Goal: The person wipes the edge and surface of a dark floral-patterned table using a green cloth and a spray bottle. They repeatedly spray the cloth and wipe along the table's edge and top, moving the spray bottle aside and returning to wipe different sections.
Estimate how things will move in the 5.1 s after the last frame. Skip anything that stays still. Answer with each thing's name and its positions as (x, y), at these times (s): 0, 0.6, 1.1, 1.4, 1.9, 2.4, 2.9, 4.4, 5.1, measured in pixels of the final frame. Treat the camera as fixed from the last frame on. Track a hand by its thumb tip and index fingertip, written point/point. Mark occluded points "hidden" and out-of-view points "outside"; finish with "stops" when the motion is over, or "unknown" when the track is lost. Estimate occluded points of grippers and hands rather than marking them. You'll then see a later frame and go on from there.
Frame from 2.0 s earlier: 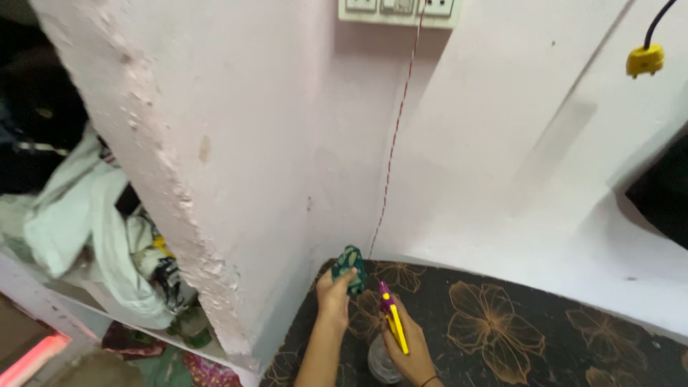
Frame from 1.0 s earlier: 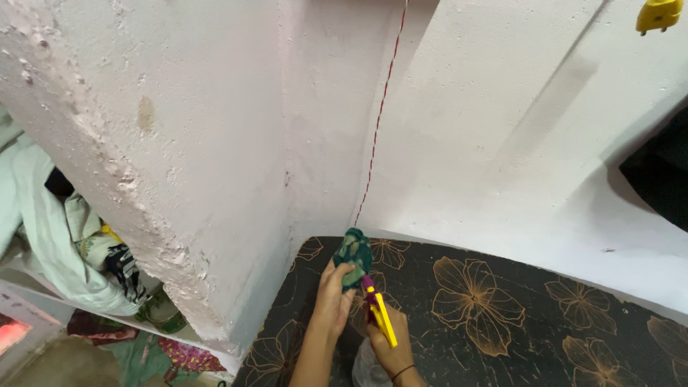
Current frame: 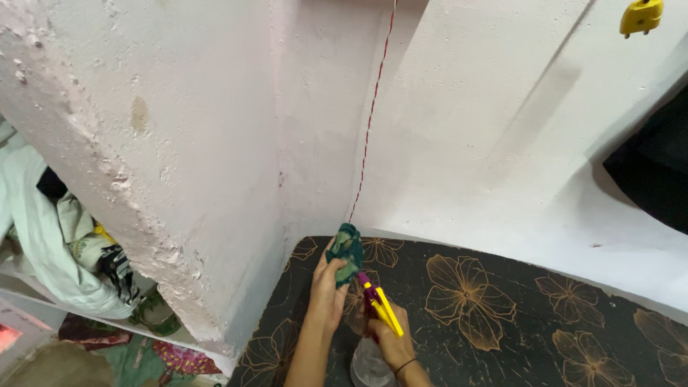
green patterned cloth: (345, 250) (343, 261) (296, 295) (250, 365) outside (206, 357) (217, 342) (273, 317) (214, 373)
clear spray bottle with yellow and purple trigger: (375, 342) (377, 338) (379, 326) (386, 319) stops
left hand: (342, 262)/(341, 239) (340, 272)/(339, 247) (294, 307)/(286, 281) (249, 377)/(237, 349) outside (201, 371)/(203, 348) (212, 353)/(216, 329) (266, 330)/(273, 313) outside/(229, 369)
right hand: (372, 324)/(364, 313) (375, 315)/(381, 294) (366, 348)/(402, 347) (329, 385)/(338, 371) outside/(273, 377) outside/(269, 362) outside/(261, 370) (247, 380)/(270, 359) outside

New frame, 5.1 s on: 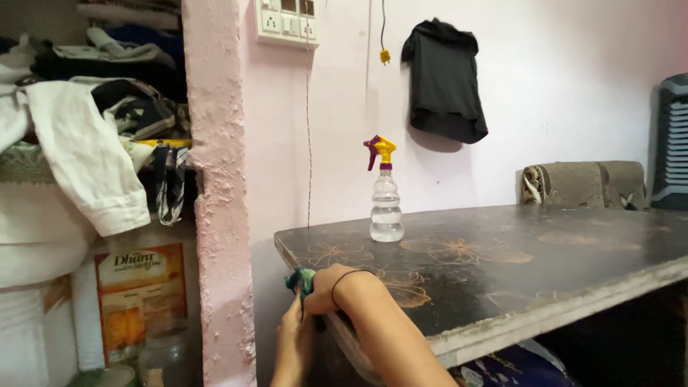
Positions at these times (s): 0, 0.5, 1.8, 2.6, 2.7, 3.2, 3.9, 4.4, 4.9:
green patterned cloth: (301, 282) (295, 253) (279, 245) (276, 238) (277, 240) (280, 245) (281, 235) (282, 235) (284, 242)
left hand: (311, 300)/(308, 285) (298, 261)/(293, 255) (282, 247)/(285, 249) (279, 243)/(282, 241) (279, 245)/(282, 243) (283, 251)/(286, 247) (282, 238)/(286, 236) (284, 237)/(281, 236) (285, 245)/(283, 244)
right hand: (315, 303)/(325, 299) (303, 301)/(323, 284) (305, 246)/(301, 247) (306, 244)/(303, 245) (306, 243)/(303, 244) (308, 245)/(302, 245) (310, 249)/(304, 246) (310, 250)/(303, 246) (310, 256)/(302, 251)

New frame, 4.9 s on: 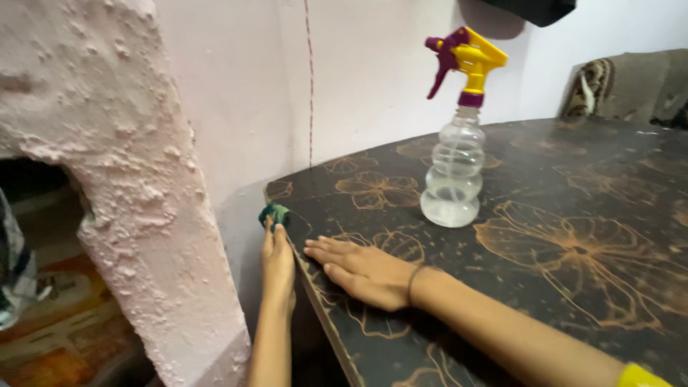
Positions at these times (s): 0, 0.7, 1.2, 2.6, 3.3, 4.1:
green patterned cloth: (274, 216) (299, 290) (294, 329) outside outside outside
left hand: (277, 226)/(273, 215) (307, 330)/(291, 292) (307, 359)/(299, 318) outside/(342, 379) outside/(353, 386) outside
right hand: (331, 272)/(311, 249) (347, 297)/(328, 266) outside outside outside outside

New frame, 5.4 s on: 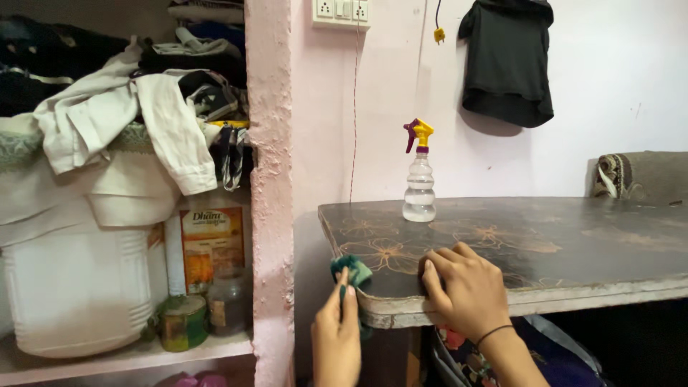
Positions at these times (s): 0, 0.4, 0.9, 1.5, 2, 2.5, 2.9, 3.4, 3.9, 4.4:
green patterned cloth: (350, 271) (347, 253) (353, 254) (350, 258) (348, 266) (355, 286) (365, 291) (368, 298) stops
left hand: (349, 289)/(345, 272) (344, 256)/(344, 246) (350, 265)/(345, 252) (347, 268)/(342, 254) (347, 277)/(343, 266) (371, 302)/(346, 277) (392, 315)/(360, 287) (396, 320)/(363, 290) (391, 318)/(357, 285) (395, 321)/(357, 291)

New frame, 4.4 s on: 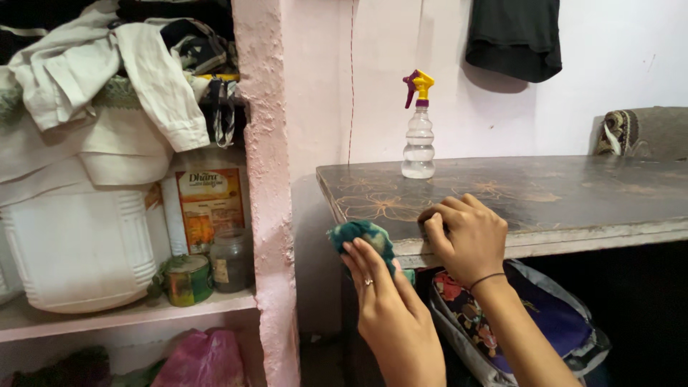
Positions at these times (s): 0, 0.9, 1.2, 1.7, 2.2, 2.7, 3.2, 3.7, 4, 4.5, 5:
green patterned cloth: (363, 243) (442, 242) (446, 228) (498, 219) (386, 249) (433, 261) (388, 247) (402, 243) (443, 248) (393, 262) (380, 261)
left hand: (392, 262)/(356, 236) (440, 231)/(426, 209) (413, 207)/(392, 190) (391, 208)/(403, 213) (369, 195)/(398, 208) (369, 191)/(395, 213) (366, 190)/(398, 221) (375, 193)/(398, 223) (376, 195)/(395, 222) (369, 193)/(396, 224) (366, 194)/(394, 225)
right hand: (432, 214)/(425, 221) (448, 218)/(427, 218) (445, 208)/(438, 218) (498, 225)/(516, 204) (366, 282)/(381, 242) (448, 275)/(444, 252) (391, 282)/(386, 250) (411, 286)/(401, 245) (455, 282)/(442, 244) (407, 288)/(395, 271) (390, 291)/(374, 267)

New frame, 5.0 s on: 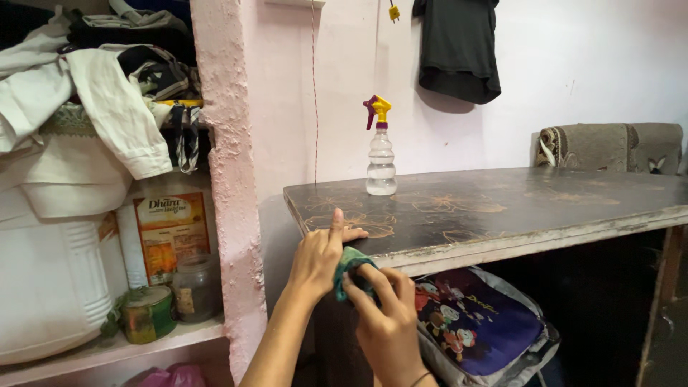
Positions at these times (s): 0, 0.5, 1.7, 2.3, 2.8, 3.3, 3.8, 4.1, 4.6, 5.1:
green patterned cloth: (354, 272) (391, 268) (404, 264) (405, 261) (395, 270) (418, 262) (448, 249) (421, 259) (413, 258) (448, 255)
left hand: (337, 210)/(364, 237) (342, 215)/(364, 240) (343, 215)/(366, 238) (354, 219)/(362, 234) (350, 234)/(358, 232) (348, 230)/(354, 227) (349, 230)/(351, 231) stops
right hand: (365, 300)/(349, 278) (405, 290)/(390, 268) (409, 287)/(411, 262) (406, 284)/(411, 256) (392, 286)/(401, 270) (412, 272)/(427, 260) (435, 260)/(448, 253) (407, 277)/(418, 263) (399, 273)/(412, 261) (437, 264)/(450, 254)

